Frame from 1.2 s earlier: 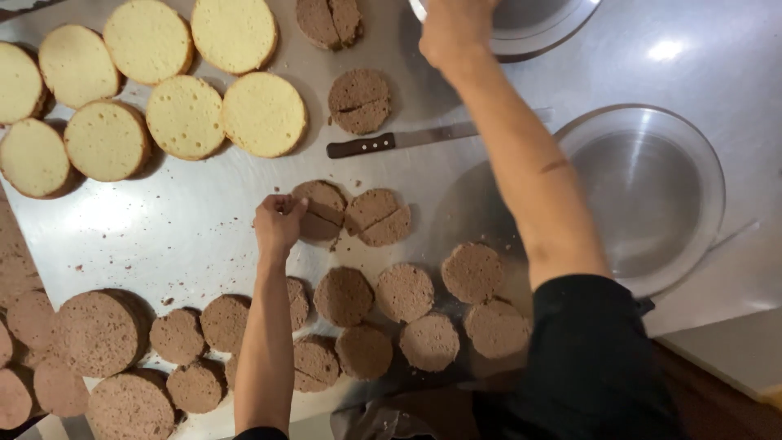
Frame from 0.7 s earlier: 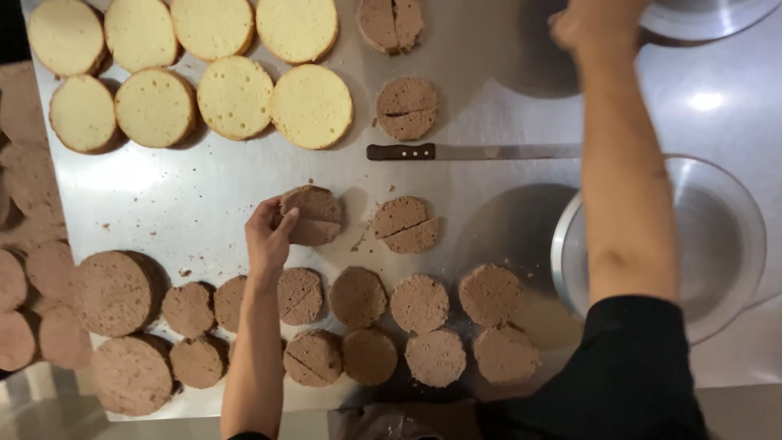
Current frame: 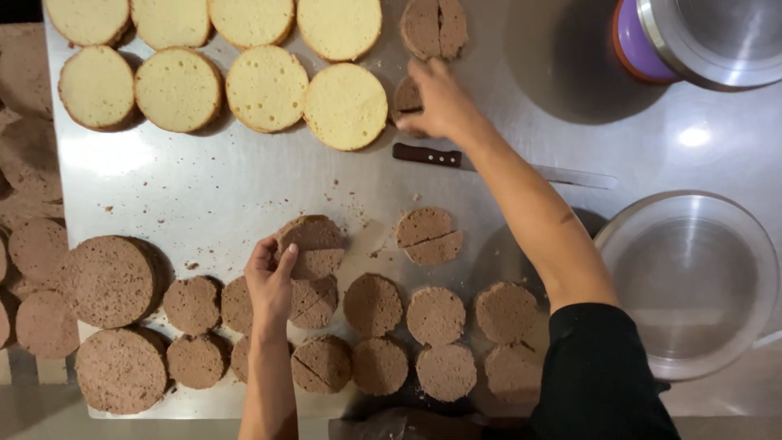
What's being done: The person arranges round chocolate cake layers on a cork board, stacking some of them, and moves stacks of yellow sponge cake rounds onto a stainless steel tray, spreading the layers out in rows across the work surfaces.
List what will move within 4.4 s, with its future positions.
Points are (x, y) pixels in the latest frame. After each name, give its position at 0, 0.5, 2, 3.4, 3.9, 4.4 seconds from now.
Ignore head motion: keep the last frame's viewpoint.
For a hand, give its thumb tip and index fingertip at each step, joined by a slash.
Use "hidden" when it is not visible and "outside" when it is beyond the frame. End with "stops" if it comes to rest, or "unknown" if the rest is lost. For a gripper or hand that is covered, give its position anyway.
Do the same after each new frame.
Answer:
small split chocolate cake round: (310, 247) (310, 240) outside outside stops
small split chocolate cake round: (429, 236) (429, 236) (429, 236) (412, 209) (499, 62) (494, 59)
left hand: (291, 244)/(287, 236) (298, 245)/(294, 235) (299, 280)/(276, 270) (298, 299)/(274, 280) (294, 315)/(268, 301) (304, 326)/(277, 313)
right hand: (406, 126)/(412, 57) (382, 37)/outside (464, 43)/outside (425, 240)/(391, 191) (473, 68)/(530, 28) (465, 102)/(496, 24)

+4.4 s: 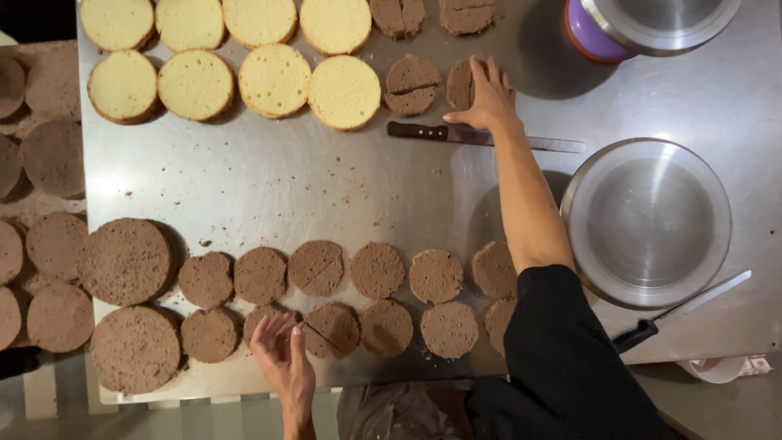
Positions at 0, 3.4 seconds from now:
left hand: (295, 330)/(268, 318) (454, 383)/(456, 321)
right hand: (448, 123)/(474, 57) outside

